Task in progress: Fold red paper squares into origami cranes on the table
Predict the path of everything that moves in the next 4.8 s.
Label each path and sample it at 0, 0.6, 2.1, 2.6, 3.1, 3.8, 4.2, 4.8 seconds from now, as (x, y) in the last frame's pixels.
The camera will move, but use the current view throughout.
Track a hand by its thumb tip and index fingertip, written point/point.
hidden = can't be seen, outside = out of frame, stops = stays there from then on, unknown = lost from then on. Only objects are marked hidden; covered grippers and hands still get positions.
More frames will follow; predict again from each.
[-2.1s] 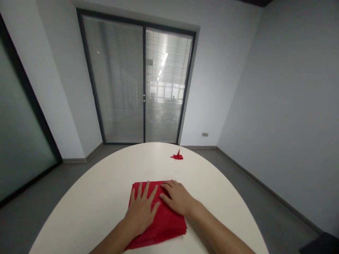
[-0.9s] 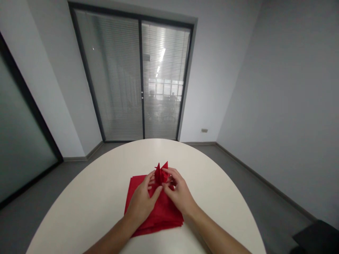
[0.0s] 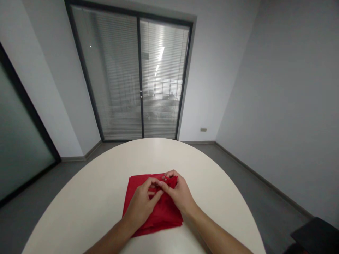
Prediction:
red origami paper (crane / single sheet): (164, 183) (160, 179) (159, 174) (158, 175) (158, 176) (157, 178) (160, 177) (157, 174)
left hand: (161, 188)/(162, 185) (157, 182)/(156, 184) (157, 178)/(155, 182) (156, 179)/(155, 180) (154, 177)/(154, 179) (156, 178)/(153, 180) (157, 183)/(146, 174) (158, 180)/(157, 182)
right hand: (160, 183)/(166, 181) (162, 179)/(163, 182) (164, 178)/(162, 174) (164, 179)/(161, 176) (167, 181)/(165, 188) (164, 184)/(161, 181) (165, 182)/(165, 172) (162, 184)/(159, 178)

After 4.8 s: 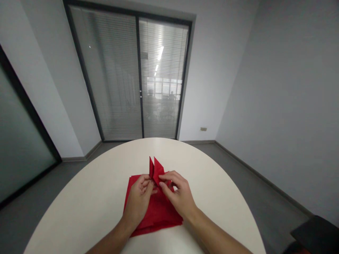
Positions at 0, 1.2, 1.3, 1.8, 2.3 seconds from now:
red origami paper (crane / single sheet): (156, 173) (160, 174) (159, 174) (155, 180) (161, 186)
left hand: (157, 180)/(156, 181) (151, 175)/(150, 175) (152, 176)/(151, 175) (151, 172)/(159, 171) (155, 178)/(158, 178)
right hand: (161, 183)/(158, 178) (169, 179)/(172, 183) (168, 181)/(170, 183) (162, 193)/(162, 194) (167, 179)/(164, 175)

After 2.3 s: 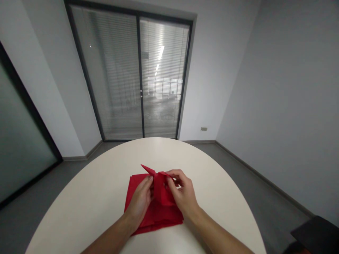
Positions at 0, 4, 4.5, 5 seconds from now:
red origami paper (crane / single sheet): (161, 186) (164, 212) (162, 209) (159, 207)
left hand: (156, 177)/(158, 178) (165, 198)/(173, 192) (167, 192)/(167, 189) unknown
right hand: (168, 178)/(165, 175) (174, 172)/(172, 170) (171, 190)/(165, 190) (172, 189)/(167, 185)

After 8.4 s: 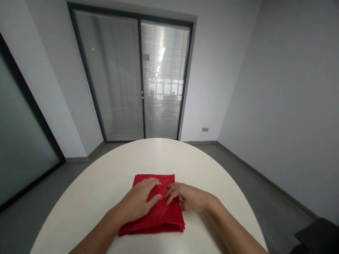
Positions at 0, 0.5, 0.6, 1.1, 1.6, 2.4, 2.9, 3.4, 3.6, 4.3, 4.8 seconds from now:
red origami paper (crane / single sheet): (156, 200) (155, 199) (146, 194) (114, 172) (113, 170) (113, 170) (113, 170) (112, 171) (112, 168) (160, 172) (174, 178)
stack of red paper squares: (154, 205) (155, 203) (146, 197) (113, 175) stops
left hand: (158, 195)/(163, 185) (162, 210)/(165, 193) (157, 202)/(158, 189) (127, 173)/(126, 165) (159, 175)/(158, 166) (158, 174)/(158, 167) (145, 168)/(139, 158) (139, 169)/(131, 164) (140, 170)/(133, 159) (171, 181)/(174, 182) (166, 187)/(166, 173)
right hand: (180, 206)/(164, 210) (185, 183)/(177, 182) (185, 181)/(178, 178) (181, 179)/(180, 172) (169, 173)/(172, 164) (168, 174)/(172, 164) unknown

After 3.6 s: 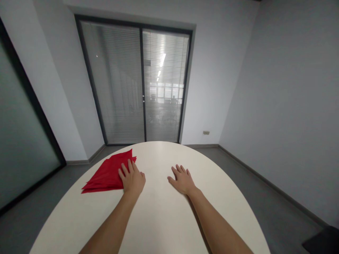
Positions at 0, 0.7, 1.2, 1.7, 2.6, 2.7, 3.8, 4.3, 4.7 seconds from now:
red origami paper (crane / single sheet): (112, 170) (160, 174) (173, 180) (166, 184) (164, 184) (164, 184) (164, 183) (166, 179) (165, 178)
left hand: (140, 172)/(133, 161) (170, 183)/(173, 184) (165, 189)/(166, 176) (159, 179)/(160, 170) (156, 182)/(160, 170) (157, 183)/(162, 171) (159, 185)/(159, 175) (162, 193)/(164, 182) (158, 195)/(161, 182)
right hand: (169, 178)/(172, 167) (179, 170)/(177, 167) (166, 169)/(163, 164) (166, 179)/(172, 167) (161, 183)/(161, 172) (162, 183)/(161, 172) (169, 188)/(166, 177) (172, 197)/(170, 177) (179, 190)/(175, 180)

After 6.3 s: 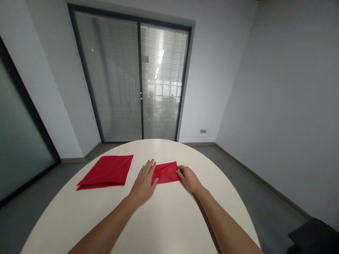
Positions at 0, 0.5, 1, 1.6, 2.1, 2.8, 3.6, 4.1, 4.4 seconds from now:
red origami paper (crane / single sheet): (163, 173) (165, 174) (163, 174) (164, 176) (164, 174) (166, 171) (168, 179) (165, 177) (165, 176)
left hand: (156, 178)/(156, 163) (162, 184)/(163, 173) (163, 183)/(160, 172) (160, 182)/(160, 174) (160, 178)/(160, 174) (153, 170)/(153, 171) (160, 180)/(164, 175) (163, 184)/(166, 181) (163, 190)/(166, 180)
right hand: (177, 170)/(176, 169) (161, 182)/(162, 171) (167, 180)/(171, 168) (167, 183)/(169, 167) (170, 183)/(167, 171) (177, 170)/(176, 171) (178, 173)/(177, 162) (167, 187)/(165, 177) (170, 198)/(166, 178)

